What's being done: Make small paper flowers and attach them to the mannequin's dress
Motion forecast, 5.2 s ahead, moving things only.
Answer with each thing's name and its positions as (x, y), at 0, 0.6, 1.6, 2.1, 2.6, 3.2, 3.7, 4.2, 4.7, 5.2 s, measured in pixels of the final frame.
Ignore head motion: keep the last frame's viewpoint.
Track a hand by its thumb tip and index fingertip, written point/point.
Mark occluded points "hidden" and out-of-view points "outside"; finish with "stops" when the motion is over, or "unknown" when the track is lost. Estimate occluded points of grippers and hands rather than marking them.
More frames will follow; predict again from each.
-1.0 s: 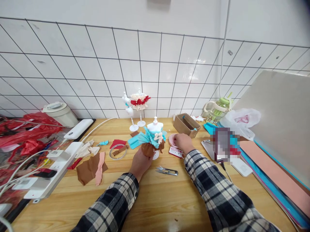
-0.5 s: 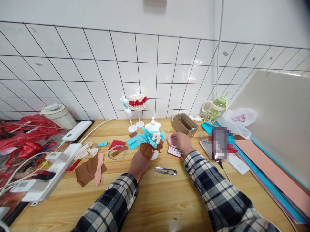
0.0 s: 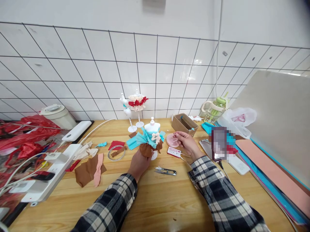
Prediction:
small mannequin in blue and brown paper dress: (151, 137) (149, 137) (148, 137) (148, 137) (147, 136) (145, 137) (146, 136) (145, 131) (143, 132) (139, 128)
left hand: (151, 153)/(151, 147) (152, 153)/(153, 149) (152, 153)/(153, 146) (152, 153)/(153, 149) (152, 153)/(152, 148) (152, 153)/(151, 149) (151, 152)/(150, 149) stops
right hand: (175, 134)/(174, 135) (165, 142)/(164, 142) (162, 143)/(159, 139) (161, 141)/(160, 138) (162, 142)/(158, 140) (172, 141)/(167, 138) (164, 173)/(159, 171) (165, 174)/(161, 175) stops

